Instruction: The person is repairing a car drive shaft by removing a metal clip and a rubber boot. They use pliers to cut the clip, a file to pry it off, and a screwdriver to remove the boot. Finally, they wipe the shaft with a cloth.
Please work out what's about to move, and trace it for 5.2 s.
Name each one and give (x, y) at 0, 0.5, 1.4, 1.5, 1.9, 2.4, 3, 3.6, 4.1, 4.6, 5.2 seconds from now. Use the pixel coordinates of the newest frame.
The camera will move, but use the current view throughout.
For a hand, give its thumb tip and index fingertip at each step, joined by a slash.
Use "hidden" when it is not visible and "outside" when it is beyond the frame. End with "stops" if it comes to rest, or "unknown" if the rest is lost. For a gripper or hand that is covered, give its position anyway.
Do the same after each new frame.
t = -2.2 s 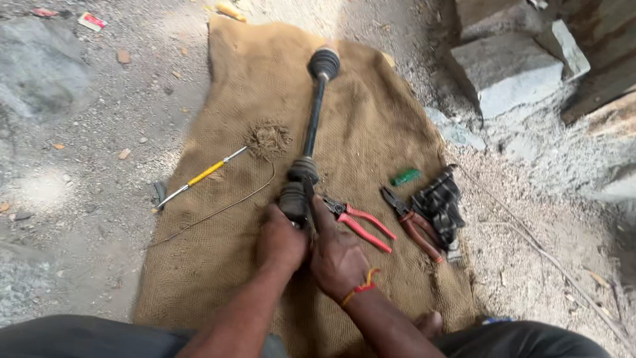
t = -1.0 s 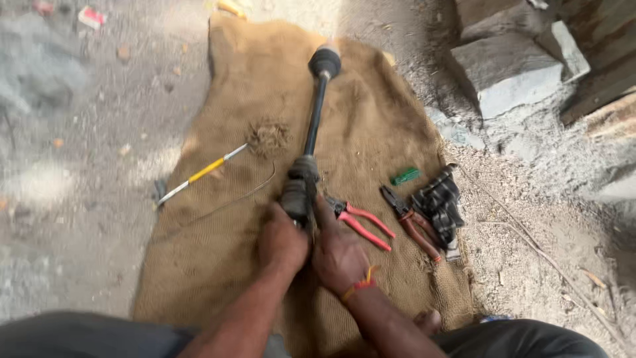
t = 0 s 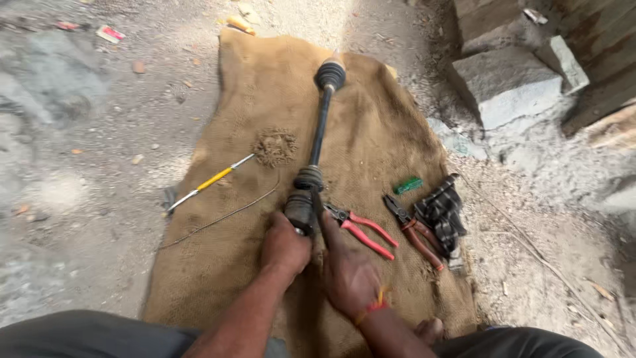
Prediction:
flat metal file blade: (317, 204) (319, 190) (331, 230) (344, 251) (414, 223) (415, 215) stops
red-handled pliers: (358, 227) (358, 227) (358, 227) (358, 227) (358, 227) (351, 220) (353, 240) (348, 246) (359, 244) stops
yellow screwdriver: (213, 181) (213, 181) (213, 181) (213, 181) (213, 181) (213, 181) (213, 181) (213, 181) (228, 176) (284, 190) (328, 251)
left hand: (306, 234)/(281, 221) (315, 237)/(283, 222) (307, 239)/(285, 223) (311, 246)/(284, 220) (309, 234)/(280, 221) (303, 206)/(305, 190) (299, 201)/(304, 187) (275, 183)/(272, 173) (227, 185)/(221, 170) (325, 225)/(334, 217) (303, 197)/(289, 206)
right hand: (327, 258)/(328, 212) (324, 232)/(325, 193) (335, 285)/(339, 244) (342, 273)/(350, 233) (392, 207)/(408, 175) (346, 242)/(351, 212) (346, 243)/(350, 222) (341, 242)/(350, 227) (354, 227)/(362, 212) (342, 236)/(344, 199) (332, 263)/(332, 247)

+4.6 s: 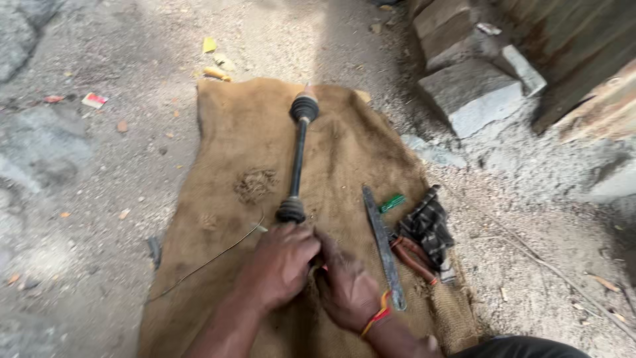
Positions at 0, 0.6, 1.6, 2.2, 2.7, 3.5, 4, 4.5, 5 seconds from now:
yellow screwdriver: (260, 228) (314, 280) (302, 263) (319, 222) (338, 231) (312, 242) (312, 244) (301, 260) (302, 232)
left hand: (306, 256)/(313, 247) (285, 230)/(274, 240) (292, 241)/(269, 223) (294, 242)/(273, 227) (300, 249)/(276, 224) (287, 224)/(284, 212) (288, 222)/(286, 210) (291, 232)/(287, 217) (304, 250)/(278, 214)
right hand: (323, 265)/(321, 228) (321, 292)/(320, 275) (304, 279)/(303, 269) (335, 223)/(327, 218) (344, 234)/(340, 232) (320, 255)/(317, 251) (315, 264)/(310, 264) (302, 279)/(301, 280) (311, 250)/(313, 249)

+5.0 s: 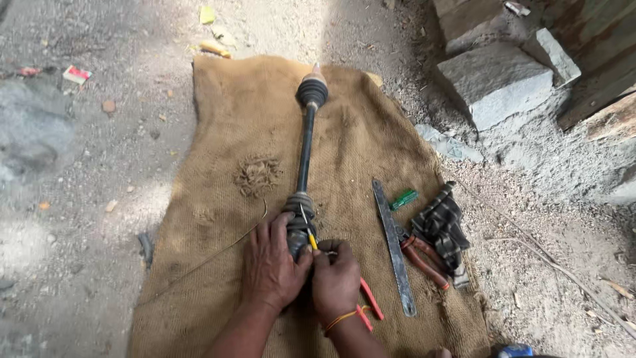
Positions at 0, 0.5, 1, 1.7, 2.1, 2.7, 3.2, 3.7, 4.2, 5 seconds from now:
black drive shaft: (302, 183) (308, 182) (305, 183) (306, 182) (315, 180) stops
yellow screwdriver: (313, 242) (341, 220) (378, 246) (413, 247) stops
black rubber boot ring: hidden hidden hidden (300, 231) (312, 230) (312, 229) stops
left hand: (310, 252)/(283, 212) (315, 277)/(279, 220) (317, 250)/(272, 220) (308, 220)/(294, 235) (315, 230)/(303, 231) (313, 235)/(301, 231) (314, 232)/(304, 230) (318, 233)/(309, 230) (311, 234)/(304, 229) (314, 233)/(309, 229)
right hand: (317, 250)/(319, 249) (357, 217)/(359, 218) (376, 241)/(378, 242) (318, 243)/(313, 234) (333, 247)/(327, 229) (327, 252)/(332, 228) (332, 234)/(331, 224) (333, 227)/(335, 222) (324, 251)/(330, 225) (329, 218)/(333, 222)

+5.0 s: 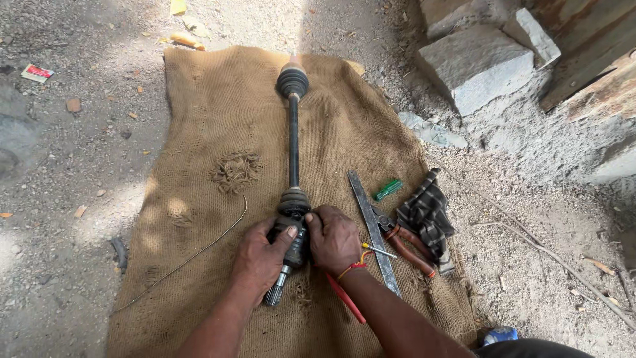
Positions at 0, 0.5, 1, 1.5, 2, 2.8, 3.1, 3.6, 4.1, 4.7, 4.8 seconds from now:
black drive shaft: (294, 178) (300, 177) (289, 179) (295, 174) (293, 141) (281, 148) (256, 181) (286, 194) stops
black rubber boot ring: (293, 223) (316, 223) (304, 224) (297, 225) (276, 232) (200, 197) (27, 162) (69, 155) stops
dark striped cloth: (427, 214) (427, 214) (427, 214) (427, 214) (427, 214) (427, 214) (427, 214) (427, 214) (425, 206) (311, 204) (305, 228)
left hand: (294, 230)/(290, 227) (296, 230)/(286, 223) (303, 234)/(287, 234) (296, 226)/(295, 230) (274, 208)/(291, 219) (208, 191)/(197, 196) (45, 169)/outside (134, 128)/(153, 147) (167, 154)/(219, 181) (243, 191)/(303, 210) (256, 207)/(327, 223)
right hand: (310, 214)/(315, 217) (326, 211)/(324, 212) (312, 241)/(334, 234) (275, 273)/(308, 252) (322, 231)/(315, 234) (320, 236)/(312, 245) (272, 274)/(270, 268) (305, 290)/(311, 248) (430, 240)/(432, 221) (342, 222)/(343, 199) (309, 239)/(314, 208)

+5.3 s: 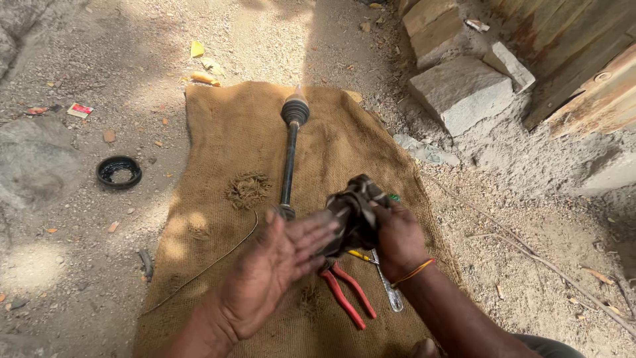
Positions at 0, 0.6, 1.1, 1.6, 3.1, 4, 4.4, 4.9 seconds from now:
red-handled pliers: (339, 279) (339, 279) (335, 278) (364, 283) (398, 293) stops
dark striped cloth: (353, 214) (308, 227) (208, 218) (203, 273) (217, 275) (307, 268) (359, 211) (320, 247)
left hand: (267, 212)/(324, 218) (296, 232)/(293, 231) (203, 193)/(205, 220) (283, 278)/(262, 294) (299, 295)/(270, 314) (302, 243)/(316, 254) (229, 201)/(306, 206) (310, 247)/(334, 242)
right hand: (371, 203)/(359, 196) (317, 241)/(312, 219) (326, 294)/(340, 261) (350, 289)/(357, 269) (329, 266)/(337, 243) (313, 268)/(304, 245) (376, 210)/(364, 201) (336, 240)/(325, 235)

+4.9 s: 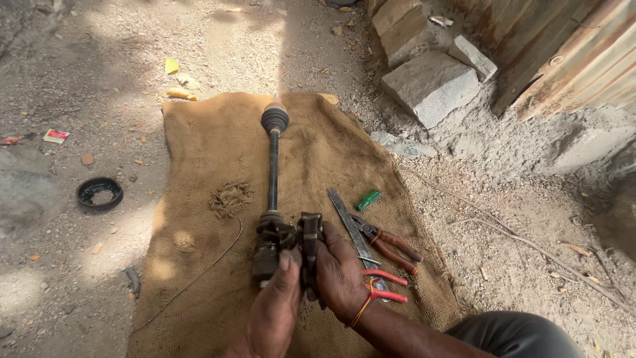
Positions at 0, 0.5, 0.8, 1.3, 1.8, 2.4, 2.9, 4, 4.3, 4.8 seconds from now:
dark striped cloth: (296, 249) (308, 246) (335, 231) (303, 240) (321, 228) (337, 217) (318, 235) (315, 226) (304, 232) (330, 215)
left hand: (283, 249)/(311, 243) (312, 283)/(329, 256) (306, 295)/(322, 247) (346, 328)/(316, 261) (330, 290)/(323, 281) (332, 288)/(309, 226) (345, 292)/(336, 240) (330, 270)/(301, 217) (304, 258)/(326, 233) (251, 230)/(321, 222)
right hand: (312, 240)/(303, 236) (323, 226)/(310, 229) (346, 204)/(331, 216) (313, 232)/(304, 231) (329, 218)/(316, 212) (351, 200)/(336, 201) (323, 218)/(314, 216) (320, 220)/(304, 229) (302, 243)/(303, 232) (343, 201)/(328, 207)

